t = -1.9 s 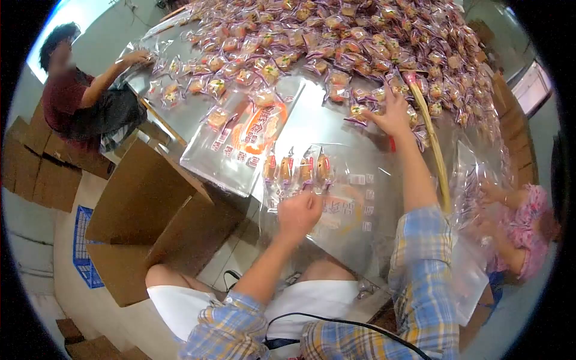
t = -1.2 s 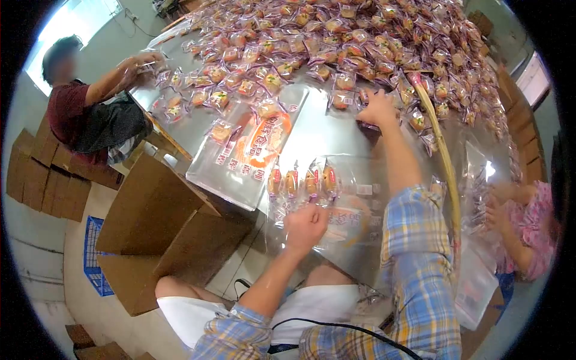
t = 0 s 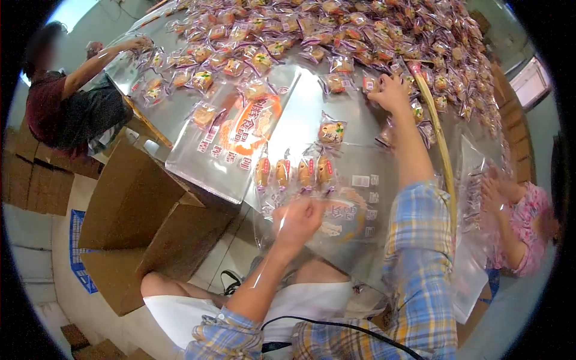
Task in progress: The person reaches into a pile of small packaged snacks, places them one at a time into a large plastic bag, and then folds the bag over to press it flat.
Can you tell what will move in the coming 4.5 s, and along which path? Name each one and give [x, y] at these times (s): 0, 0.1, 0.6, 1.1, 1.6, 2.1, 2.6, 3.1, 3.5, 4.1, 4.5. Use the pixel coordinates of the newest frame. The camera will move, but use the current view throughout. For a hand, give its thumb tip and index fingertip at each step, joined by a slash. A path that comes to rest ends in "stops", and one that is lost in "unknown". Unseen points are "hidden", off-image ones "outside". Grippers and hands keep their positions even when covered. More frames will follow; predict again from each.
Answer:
large clear printed plastic bag: [322, 211] [322, 212] [325, 213] [325, 215] [324, 215] [327, 216] [328, 219] [327, 227] [330, 228] [334, 240] [338, 243]
handful of purple-wrapped snack cakes: [373, 86] [372, 87] [364, 98] [369, 111] [377, 107] [419, 101] [326, 340] [317, 315] [347, 281] [360, 264] [361, 258]
left hand: [316, 201]/[308, 213] [317, 202]/[309, 213] [317, 201]/[313, 207] [317, 201]/[313, 207] [315, 199]/[309, 207] [315, 199]/[309, 206] [320, 199]/[310, 203] [331, 214]/[333, 202] [336, 217]/[334, 192] [333, 215]/[333, 180] [331, 212]/[350, 188]
right hand: [369, 97]/[381, 78] [370, 98]/[381, 78] [364, 110]/[366, 89] [365, 125]/[372, 100] [371, 122]/[383, 96] [406, 112]/[430, 95] [323, 359]/[314, 330] [316, 330]/[313, 302] [345, 286]/[343, 271] [346, 272]/[367, 247] [349, 264]/[363, 245]

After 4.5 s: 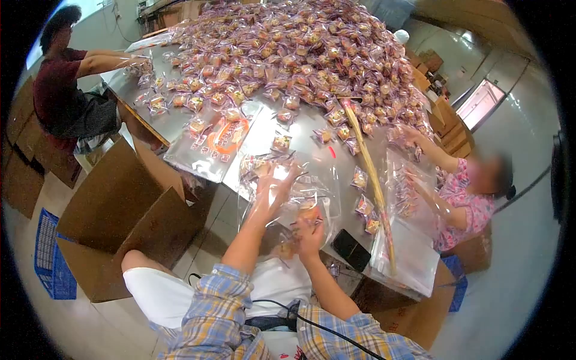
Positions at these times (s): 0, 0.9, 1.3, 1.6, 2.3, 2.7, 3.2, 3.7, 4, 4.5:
large clear printed plastic bag: [290, 202] [289, 197] [281, 199] [276, 199] [270, 198] stops
handful of purple-wrapped snack cakes: [308, 216] [293, 232] [301, 197] [300, 171] [292, 176] [292, 175] [291, 176] [290, 177] [292, 185] [296, 187]
left hand: [283, 181]/[294, 163] [294, 178]/[296, 164] [286, 172]/[290, 160] [282, 173]/[285, 162] [261, 180]/[262, 164] [254, 176]/[258, 162] [266, 185]/[263, 161] [272, 179]/[271, 168] [274, 184]/[283, 166] [278, 185]/[284, 167]
right hand: [299, 217]/[308, 209] [289, 219]/[287, 220] [314, 184]/[305, 184] [295, 170]/[298, 165] [285, 175]/[297, 164] [284, 176]/[297, 164] [282, 181]/[294, 162] [282, 181]/[292, 166] [279, 185]/[291, 166] [294, 185]/[307, 173]

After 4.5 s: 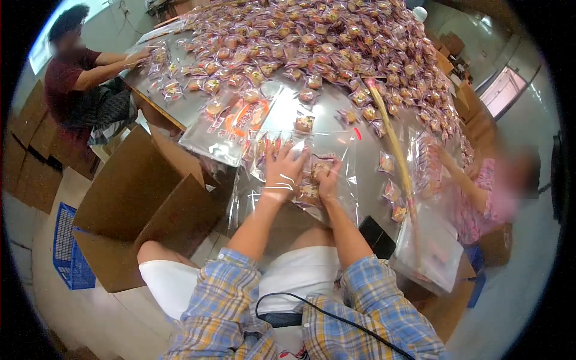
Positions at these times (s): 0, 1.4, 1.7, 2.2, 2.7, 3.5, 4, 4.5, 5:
handful of purple-wrapped snack cakes: [320, 170] [323, 179] [316, 175] [321, 171] [319, 161] [313, 154] [315, 154] stops
left hand: [301, 168]/[307, 149] [312, 170]/[308, 151] [305, 166]/[306, 151] [307, 168]/[308, 154] [306, 170]/[305, 154] [303, 164]/[303, 149] [306, 169]/[310, 154] [303, 172]/[308, 162] [307, 180]/[315, 165]
right hand: [317, 168]/[332, 156] [321, 188]/[331, 178] [325, 177]/[332, 173] [315, 178]/[328, 164] [321, 169]/[330, 152] [313, 165]/[322, 155] [320, 168]/[331, 155] stops

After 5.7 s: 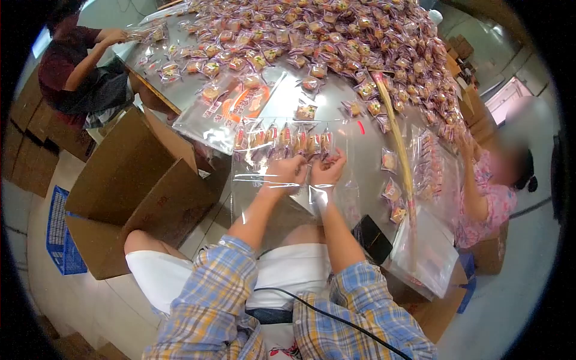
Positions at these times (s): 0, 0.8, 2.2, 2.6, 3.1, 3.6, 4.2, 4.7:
purple-wrapped snack cakes, one growing to a bunch: [305, 112] [305, 112] [305, 112] [305, 112] [303, 117] [345, 111] [364, 119] [375, 157]
left hand: [304, 167]/[304, 163] [305, 174]/[301, 168] [303, 170]/[303, 167] [302, 175]/[301, 171] [301, 185]/[297, 175] [299, 183]/[302, 171] [300, 179]/[297, 175] [302, 174]/[299, 171]
right hand: [317, 157]/[335, 148] [321, 154]/[337, 150] [316, 175]/[336, 161] [311, 218]/[305, 211] [295, 109]/[314, 94] [341, 101]/[352, 91] [355, 126]/[366, 106] [370, 165]/[383, 148]

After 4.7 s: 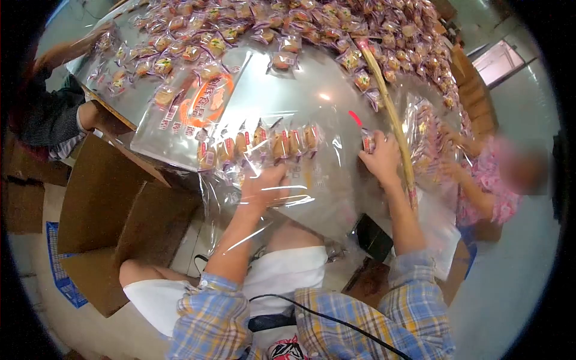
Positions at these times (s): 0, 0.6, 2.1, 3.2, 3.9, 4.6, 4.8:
large clear printed plastic bag: [272, 180] [275, 176] [276, 183] [266, 202] [258, 204] [263, 195] [265, 195]
purple-wrapped snack cakes, one growing to a bunch: [369, 142] [367, 142] [325, 300] [289, 201] [274, 194] stops
left hand: [284, 180]/[279, 177] [284, 178]/[280, 175] [287, 189]/[283, 184] [266, 219]/[253, 196] [229, 192]/[216, 169] [246, 165]/[237, 143] [268, 165]/[239, 146]
right hand: [364, 153]/[377, 131] [361, 155]/[373, 134] [317, 323]/[315, 302] [273, 212]/[297, 190] [273, 216]/[277, 187] [275, 220]/[279, 195] [276, 220]/[281, 196]

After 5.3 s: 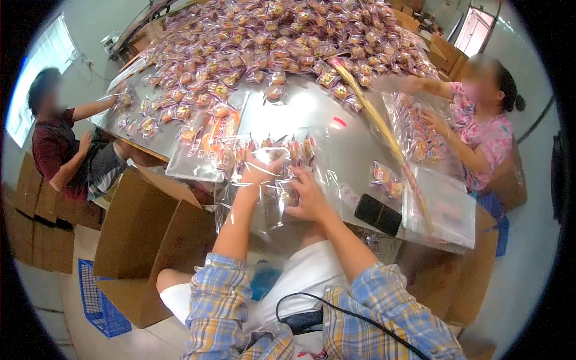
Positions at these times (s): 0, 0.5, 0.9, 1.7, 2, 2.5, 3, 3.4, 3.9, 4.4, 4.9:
purple-wrapped snack cakes, one growing to a bunch: [287, 187] [290, 185] [293, 185] [289, 181] [300, 178] [299, 173] [291, 169] [294, 165] [291, 164] [302, 160] [296, 167]
left hand: [279, 169]/[286, 151] [277, 165]/[274, 151] [276, 168]/[274, 153] [274, 165]/[275, 149] [277, 164]/[275, 148] [278, 167]/[274, 152] [281, 170]/[277, 152] [275, 165]/[273, 153] [283, 167]/[283, 151] [280, 167]/[273, 152] [281, 163]/[273, 149]
right hand: [289, 205]/[286, 184] [289, 201]/[293, 176] [287, 198]/[298, 170] [277, 188]/[294, 153] [293, 168]/[305, 156] [298, 155]/[310, 150] [287, 167]/[297, 148] [294, 162]/[300, 147] [291, 171]/[291, 142] [296, 164]/[306, 153] [292, 170]/[291, 158]

